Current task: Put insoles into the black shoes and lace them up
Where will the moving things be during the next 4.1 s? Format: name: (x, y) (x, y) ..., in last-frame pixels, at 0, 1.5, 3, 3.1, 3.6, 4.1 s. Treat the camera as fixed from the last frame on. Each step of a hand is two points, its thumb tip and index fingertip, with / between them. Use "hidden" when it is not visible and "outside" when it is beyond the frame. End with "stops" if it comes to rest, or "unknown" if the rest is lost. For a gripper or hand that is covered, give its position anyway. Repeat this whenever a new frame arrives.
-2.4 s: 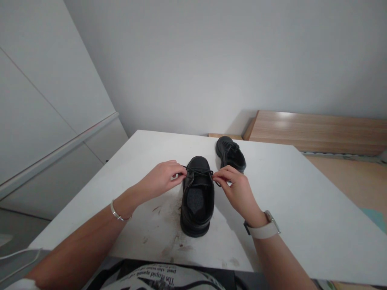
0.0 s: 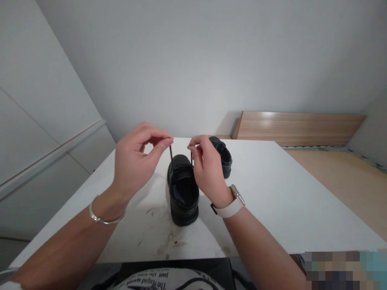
black shoelace: (181, 166) (180, 164) (183, 174) (184, 174) (184, 176) (181, 171)
left hand: (173, 142)/(174, 145) (183, 153)/(176, 151) (173, 179)/(176, 183) (173, 179)/(176, 182) (173, 186)/(181, 180) (177, 165)/(178, 169)
right hand: (193, 149)/(189, 151) (184, 157)/(188, 156) (198, 177)/(193, 180) (197, 176)/(193, 179) (194, 182)/(186, 179) (194, 166)/(189, 168)

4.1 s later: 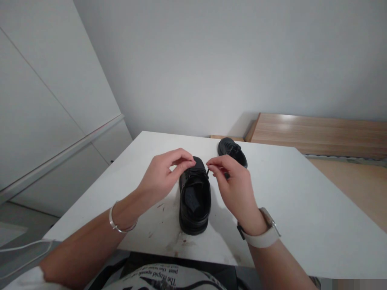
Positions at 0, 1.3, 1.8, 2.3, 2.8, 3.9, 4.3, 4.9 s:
black shoelace: (198, 171) (203, 176) (202, 175) (197, 175) (198, 173) (206, 177) (203, 177) (200, 177)
left hand: (194, 164)/(195, 169) (200, 179)/(207, 183) (199, 174)/(205, 178) (179, 174)/(177, 176) (206, 174)/(202, 180) (202, 178)/(208, 176) (199, 176)/(204, 182) (198, 176)/(201, 177)
right hand: (210, 167)/(205, 168) (205, 171)/(197, 171) (201, 173)/(199, 172) (223, 173)/(221, 177) (204, 171)/(201, 175) (211, 174)/(209, 175) (204, 176)/(202, 182) (202, 174)/(199, 176)

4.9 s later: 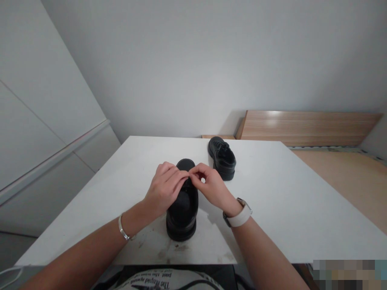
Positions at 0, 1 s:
black leather shoe: (183, 203) (190, 180)
black shoelace: (189, 178) (193, 162)
left hand: (186, 177)/(189, 178) (181, 166)/(188, 158)
right hand: (191, 175)/(188, 177) (222, 169)/(226, 165)

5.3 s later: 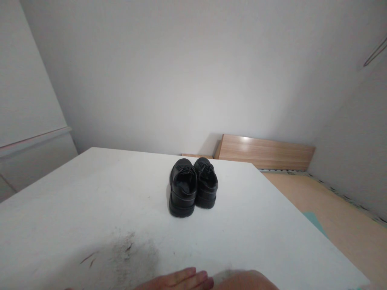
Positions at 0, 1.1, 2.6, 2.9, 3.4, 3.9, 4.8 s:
black leather shoe: (183, 188) (183, 188) (139, 226) (139, 224) (138, 227) (140, 225) (141, 222)
black shoelace: (184, 170) (184, 170) (145, 191) (147, 188) (150, 188) (138, 191) (147, 186)

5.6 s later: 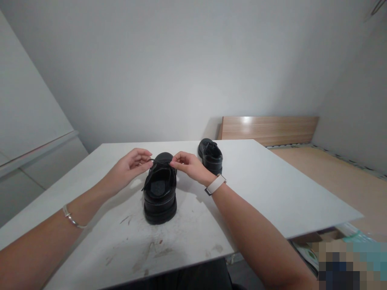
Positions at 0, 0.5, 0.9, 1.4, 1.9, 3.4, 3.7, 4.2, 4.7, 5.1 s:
left hand: (154, 162)/(151, 159) (149, 157)/(146, 159) (149, 158)/(146, 158) (147, 159)/(145, 163) (158, 164)/(158, 163) (150, 160)/(145, 158) (149, 159)/(141, 167) (135, 150)/(127, 163) (153, 163)/(150, 165) (157, 166)/(155, 167)
right hand: (168, 164)/(173, 165) (172, 157)/(176, 154) (174, 152)/(178, 147) (187, 141)/(178, 136) (170, 160)/(170, 161) (170, 163)/(173, 161) (176, 154)/(178, 158) (175, 151)/(181, 157) (181, 144)/(175, 154) (175, 153)/(174, 160)

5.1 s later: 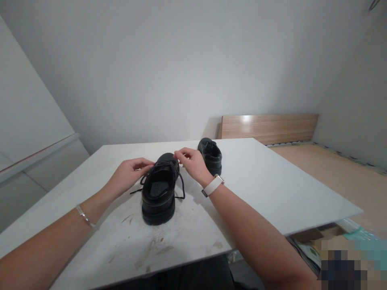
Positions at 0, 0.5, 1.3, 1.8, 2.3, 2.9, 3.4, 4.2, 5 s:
left hand: (157, 166)/(155, 167) (155, 161)/(151, 163) (156, 163)/(152, 166) (152, 164)/(149, 163) (140, 156)/(137, 160) (120, 149)/(125, 152) (149, 156)/(150, 162) (162, 163)/(157, 164) (151, 163)/(150, 161)
right hand: (174, 152)/(173, 160) (174, 161)/(174, 163) (174, 161)/(176, 163) (174, 158)/(178, 161) (184, 157)/(186, 157) (192, 145)/(194, 141) (182, 145)/(173, 151) (173, 158)/(171, 160) (180, 159)/(179, 156)

